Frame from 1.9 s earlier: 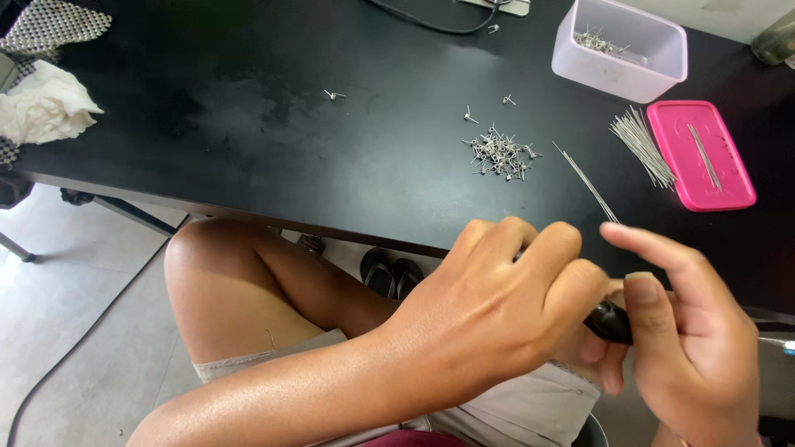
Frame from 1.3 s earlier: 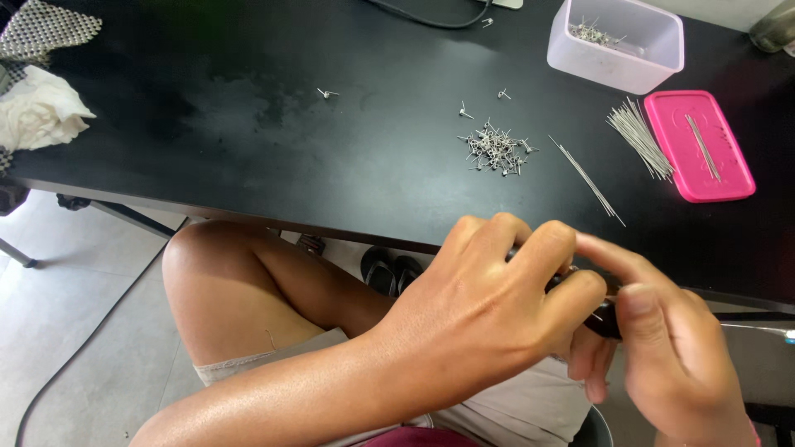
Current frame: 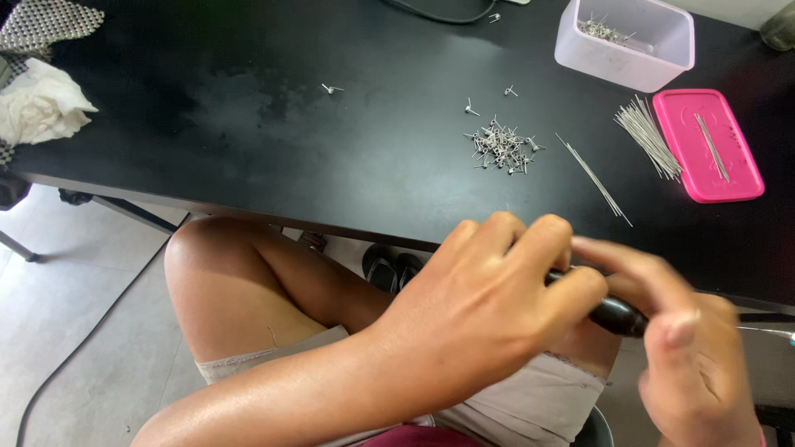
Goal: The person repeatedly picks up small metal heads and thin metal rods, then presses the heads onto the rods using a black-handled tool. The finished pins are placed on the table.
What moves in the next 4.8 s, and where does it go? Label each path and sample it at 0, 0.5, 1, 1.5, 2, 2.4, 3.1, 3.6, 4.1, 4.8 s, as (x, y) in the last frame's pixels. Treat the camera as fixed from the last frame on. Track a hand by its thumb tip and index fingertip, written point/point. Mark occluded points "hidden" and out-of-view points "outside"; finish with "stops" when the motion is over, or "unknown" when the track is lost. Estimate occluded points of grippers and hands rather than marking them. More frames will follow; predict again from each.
black-handled tool with metal mandrel: (551, 277) (515, 249) (528, 256) (539, 262) hidden hidden (598, 325) (594, 319) (586, 286) (569, 284)
black cylindrical tool cap: (617, 317) (608, 315) (630, 323) (697, 244) (632, 196) (639, 253) (667, 367) (668, 379) (666, 346) (663, 304)
thin metal rod: hidden hidden hidden hidden (583, 154) (569, 216) (657, 325) (665, 349) (618, 313) (610, 241)
left hand: (558, 275)/(553, 291) (564, 265)/(546, 291) (596, 285)/(640, 259) (477, 286)/(549, 240) (508, 159)/(472, 116) (566, 188)/(566, 169) (583, 288)/(584, 290) (599, 318)/(595, 304) (607, 297)/(648, 291) (591, 305)/(602, 282)
right hand: (680, 320)/(583, 248) (641, 277)/(624, 228) (645, 261)/(565, 241) (708, 264)/(718, 229) (608, 178)/(617, 192) (586, 222)/(592, 242) (716, 327)/(684, 344) (711, 375)/(684, 362) (674, 277)/(681, 322) (664, 304)/(655, 286)

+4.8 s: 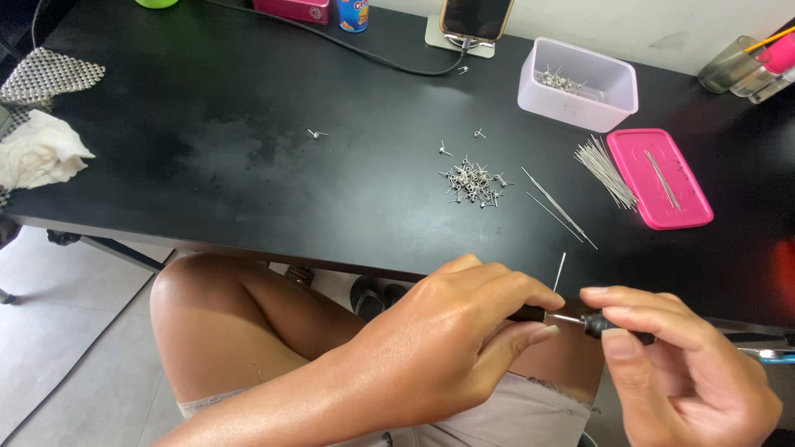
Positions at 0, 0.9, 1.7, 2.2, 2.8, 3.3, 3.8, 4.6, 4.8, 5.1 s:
black-handled tool with metal mandrel: (528, 313) (534, 284) (496, 278) (522, 302) (493, 285) (528, 307) (526, 306) (522, 305) (511, 295) (482, 278)
black cylindrical tool cap: (615, 328) (589, 310) (586, 339) (578, 344) (584, 345) (580, 344) (570, 321) (579, 338) (574, 324) (572, 335)
thin metal rod: (559, 273) (563, 347) (576, 338) (584, 333) hidden hidden (598, 334) hidden hidden hidden
left hand: (547, 331)/(555, 309) (537, 283)/(540, 288) (595, 337)/(523, 322) (574, 321)/(545, 313) (579, 324)/(527, 324) (567, 312)/(537, 318) (523, 294)/(530, 301) (537, 304)/(524, 320) (505, 297)/(512, 310) (525, 297)/(515, 317)
right hand: (615, 328)/(607, 311) (639, 321)/(551, 280) (602, 285)/(563, 260) (596, 310)/(545, 278) (605, 298)/(592, 259) (597, 311)/(557, 274) (576, 334)/(605, 282) (615, 325)/(543, 274) (563, 331)/(571, 300) (596, 302)/(590, 260)

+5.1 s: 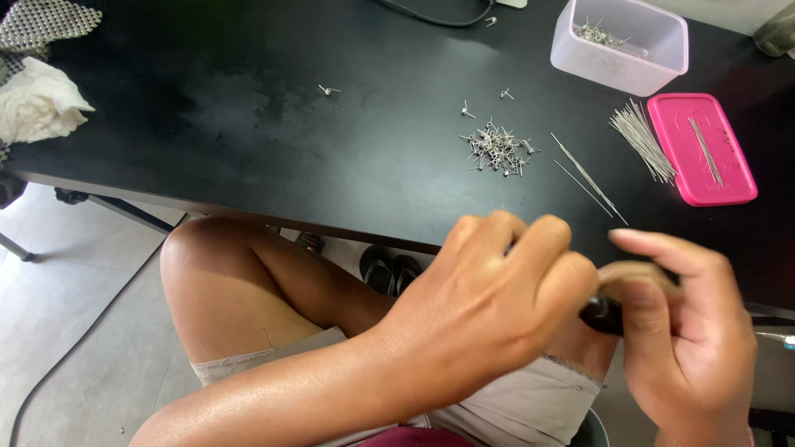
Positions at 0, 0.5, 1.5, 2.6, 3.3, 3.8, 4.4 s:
black-handled tool with metal mandrel: (511, 251) hidden hidden hidden (565, 273) (593, 346) (580, 326)
thin metal rod: hidden hidden hidden (580, 162) (613, 295) (637, 366) (612, 361)
left hand: (560, 274)/(547, 295) (638, 323)/(623, 253) (496, 178)/(483, 124) (538, 185)/(546, 154) (558, 281)/(561, 263) (584, 313)/(579, 319) (609, 348)/(648, 358)
right hand: (636, 282)/(630, 235) (638, 270)/(576, 242) (587, 191)/(609, 173) (610, 175)/(613, 190) (666, 339)/(690, 314) (694, 402)/(703, 379) (677, 389)/(675, 378)

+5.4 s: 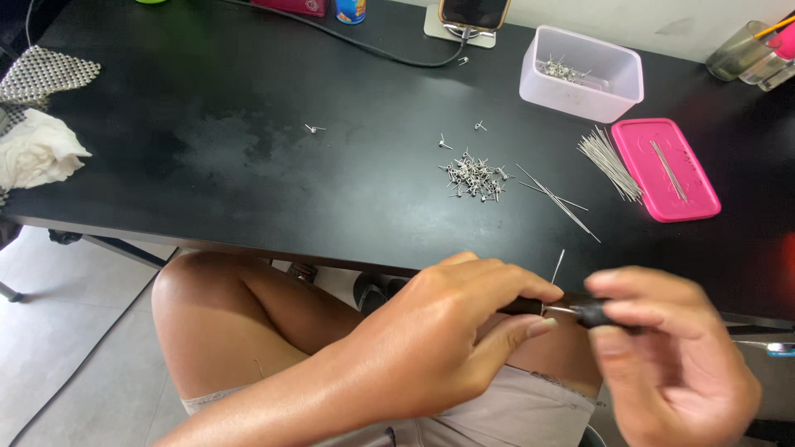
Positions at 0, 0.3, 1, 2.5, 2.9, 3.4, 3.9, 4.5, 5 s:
black-handled tool with metal mandrel: (523, 305) (540, 291) (521, 262) hidden (523, 291) (521, 294) (518, 295) stops
black cylindrical tool cap: (605, 317) (574, 290) (583, 282) (566, 310) (580, 330) (576, 328) (574, 321) (573, 330) (565, 314)
thin metal rod: (558, 268) (540, 240) (554, 293) hidden hidden hidden hidden hidden hidden
left hand: (542, 326)/(554, 299) (541, 309)/(550, 281) (535, 269)/(532, 277) (512, 288)/(524, 291) (564, 290)/(539, 296) (514, 279)/(512, 316) (521, 281)/(513, 308) (525, 284)/(514, 312) (498, 281)/(515, 292)
right hand: (604, 324)/(613, 308) (567, 294)/(579, 273) (569, 290)/(588, 285) (557, 324)/(576, 318) (601, 282)/(563, 268) (604, 299)/(539, 262) (600, 292)/(600, 247) (591, 290)/(545, 261) (560, 320)/(580, 286)

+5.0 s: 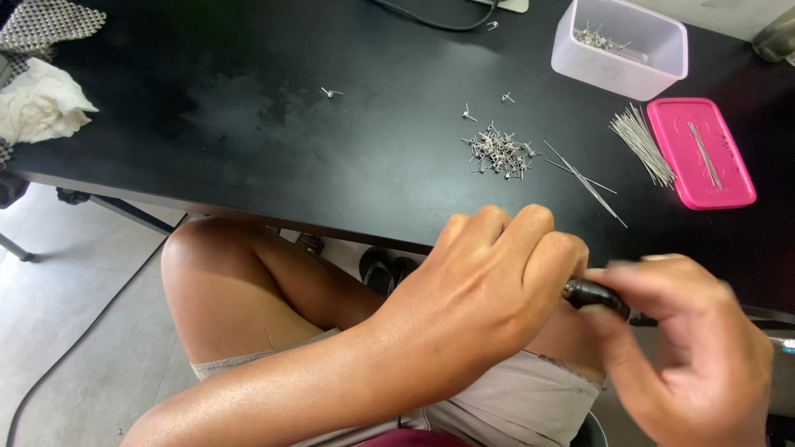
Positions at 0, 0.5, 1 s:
black-handled tool with metal mandrel: (548, 275) (547, 272) (515, 254)
black cylindrical tool cap: (596, 298) (614, 309) (655, 334)
left hand: (530, 260)/(550, 273) (561, 268)/(545, 292) (627, 298)/(626, 300)
right hand: (590, 305)/(615, 270) (591, 302)/(581, 251) (682, 276)/(575, 249)

